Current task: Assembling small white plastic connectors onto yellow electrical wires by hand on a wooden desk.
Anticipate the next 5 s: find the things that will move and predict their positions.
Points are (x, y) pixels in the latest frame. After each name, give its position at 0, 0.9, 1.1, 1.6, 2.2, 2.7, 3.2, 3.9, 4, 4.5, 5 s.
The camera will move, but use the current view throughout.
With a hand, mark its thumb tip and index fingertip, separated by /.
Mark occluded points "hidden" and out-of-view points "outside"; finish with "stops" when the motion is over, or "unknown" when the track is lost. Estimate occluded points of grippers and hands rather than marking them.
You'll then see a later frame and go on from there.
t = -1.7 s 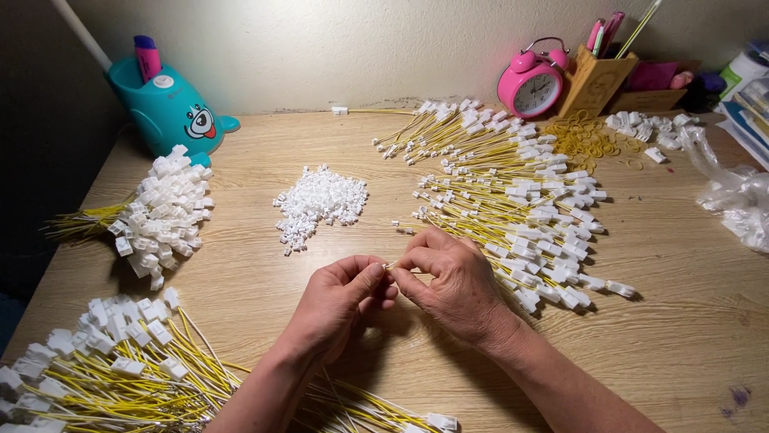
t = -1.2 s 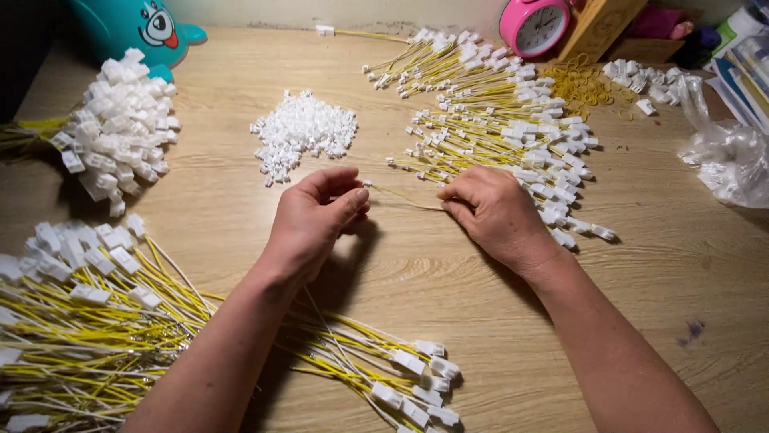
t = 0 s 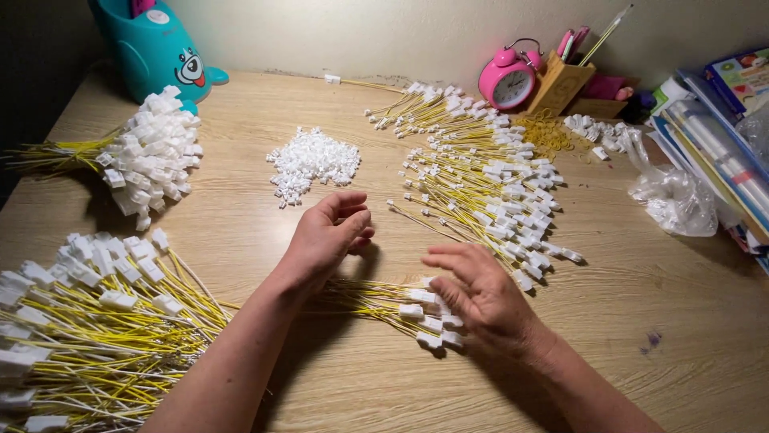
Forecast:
yellow and white wire pair with white plug: (380, 291) (418, 278) (437, 241) (423, 226) (410, 229) (375, 221) (377, 223) (381, 223) (382, 225) (390, 218) (392, 215)
small white plastic connector: hidden hidden hidden hidden hidden hidden hidden hidden (346, 180) (370, 201) (375, 204)
left hand: (367, 216)/(367, 200) (373, 210)/(377, 206) (352, 185)/(376, 204) (370, 201)/(374, 208) (364, 206)/(364, 207) (367, 209)/(369, 208) (295, 178)/(296, 169) (342, 183)/(335, 183) (345, 182)/(346, 180) (371, 202)/(365, 191) (375, 204)/(368, 193)
right hand: (434, 283)/(424, 261) (485, 267)/(499, 292) (508, 228)/(490, 257) (479, 222)/(469, 245) (465, 227)/(485, 260) (376, 212)/(373, 221) (377, 218)/(375, 223) (378, 216)/(378, 227) (379, 217)/(381, 222) (390, 207)/(389, 220) (393, 206)/(398, 221)

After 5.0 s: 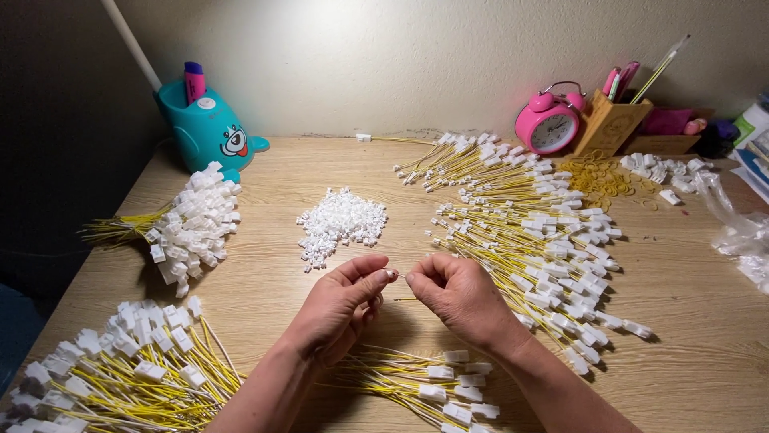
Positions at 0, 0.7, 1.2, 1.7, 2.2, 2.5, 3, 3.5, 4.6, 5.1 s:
yellow and white wire pair with white plug: (408, 287) (410, 288) (411, 290) (408, 274) (404, 281) (408, 278) (408, 278) (409, 280) (426, 285) (421, 286)
right hand: (409, 277)/(415, 293) (411, 281)/(417, 297) (413, 287)/(418, 301) (410, 270)/(403, 275) (405, 285)/(399, 284) (407, 279)/(410, 283) (408, 281)/(416, 286) (408, 283)/(419, 287) (416, 283)/(423, 290) (408, 280)/(415, 287)

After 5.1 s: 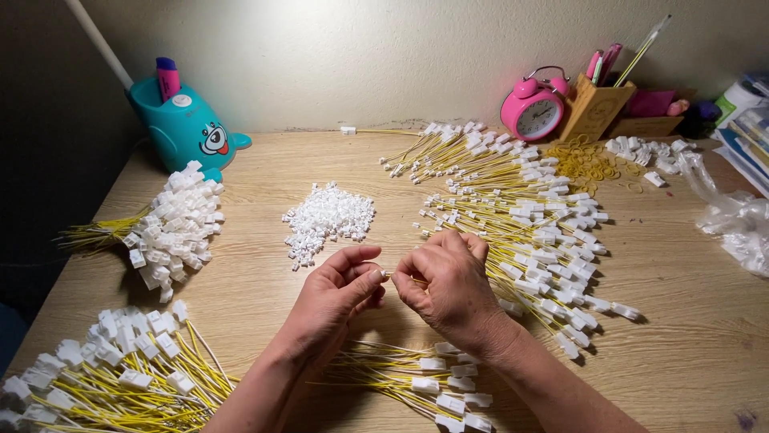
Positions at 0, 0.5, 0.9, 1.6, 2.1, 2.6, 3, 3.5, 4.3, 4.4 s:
yellow and white wire pair with white plug: (408, 279) (402, 276) (414, 279) (451, 300) (451, 300) (451, 300) (451, 300) (451, 300) hidden hidden
yellow and white wire pair with white plug: hidden hidden hidden (395, 347) (402, 350) (462, 291) (437, 289) (414, 289) (378, 276) (378, 274)
left hand: (381, 274)/(378, 252) (383, 274)/(380, 248) (389, 275)/(385, 249) (372, 270)/(372, 246) (415, 328)/(413, 303) (401, 319)/(409, 289) (379, 277)/(384, 275) (367, 270)/(369, 262) (370, 271)/(367, 249) (370, 269)/(367, 249)
right hand: (397, 273)/(403, 280) (397, 275)/(404, 278) (396, 282)/(402, 286) (439, 307)/(435, 305) (445, 357)/(453, 347) (528, 300)/(527, 296) (497, 297)/(498, 297) (471, 307)/(472, 314) (382, 270)/(380, 275) (384, 263)/(383, 267)

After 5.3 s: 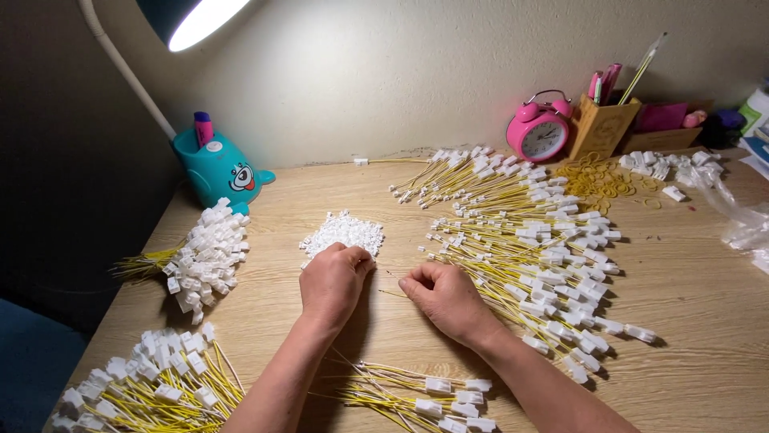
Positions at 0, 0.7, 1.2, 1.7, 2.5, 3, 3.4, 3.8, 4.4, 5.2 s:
yellow and white wire pair with white plug: (398, 286) (393, 297) (397, 300) (402, 303) (392, 293) (404, 291) stops
small white plastic connector: hidden (370, 278) (379, 286) (385, 292) (379, 286) (383, 288) stops
left hand: (371, 264)/(367, 261) (366, 276)/(373, 275) (372, 283)/(380, 283) (377, 289)/(385, 292) (372, 283)/(378, 275) (374, 285)/(378, 273) stops
right hand: (404, 283)/(402, 285) (398, 289)/(401, 299) (399, 291)/(404, 302) (399, 292)/(403, 303) (389, 299)/(389, 303) (398, 290)/(406, 297) (398, 290)/(404, 296) stops

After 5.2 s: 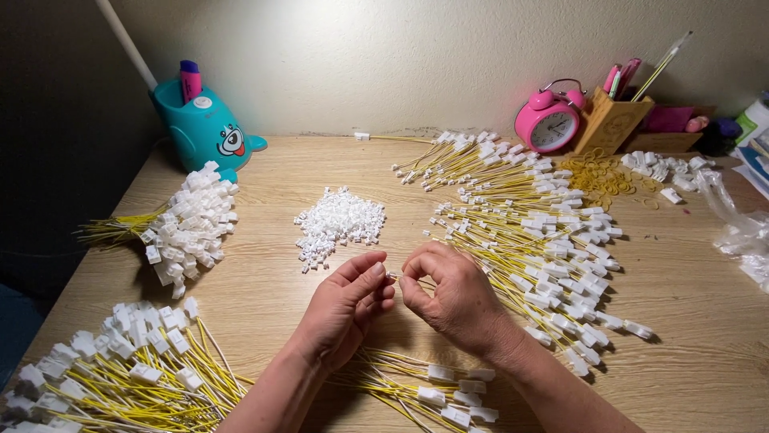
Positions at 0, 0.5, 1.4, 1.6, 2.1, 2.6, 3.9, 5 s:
yellow and white wire pair with white plug: (413, 281) (414, 281) (416, 281) (417, 282) (416, 283) (411, 283) (473, 300) hidden
yellow and white wire pair with white plug: hidden hidden hidden hidden hidden hidden (421, 358) (426, 281)
left hand: (381, 271)/(383, 257) (382, 273)/(385, 258) (382, 272)/(385, 259) (383, 272)/(385, 257) (386, 273)/(386, 259) (382, 271)/(383, 256) (386, 282)/(393, 264) (366, 261)/(368, 253)
right hand: (406, 278)/(410, 286) (408, 276)/(414, 284) (413, 277)/(415, 284) (413, 277)/(417, 284) (405, 278)/(412, 284) (399, 280)/(405, 283) (481, 376)/(482, 368) (487, 317)/(486, 313)

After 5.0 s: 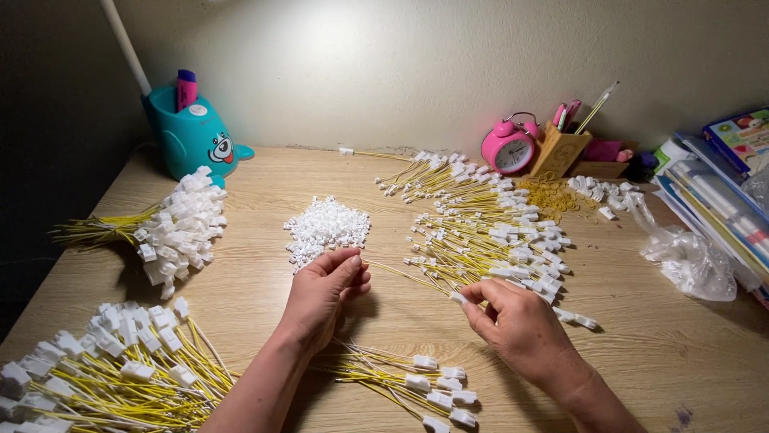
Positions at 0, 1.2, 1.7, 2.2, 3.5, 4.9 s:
yellow and white wire pair with white plug: (412, 278) (411, 278) (405, 293) (374, 278) (387, 269) (395, 276)
small white plastic connector: hidden hidden hidden hidden (371, 239) (379, 268)
left hand: (357, 260)/(357, 254) (357, 257)/(363, 258) (358, 261)/(362, 260) (362, 267)/(368, 264) (369, 242)/(367, 238) (377, 268)/(380, 263)
right hand: (466, 308)/(464, 305) (466, 305)/(463, 301) (449, 321)/(452, 316) (378, 275)/(378, 284) (389, 268)/(390, 276) (399, 270)/(400, 274)

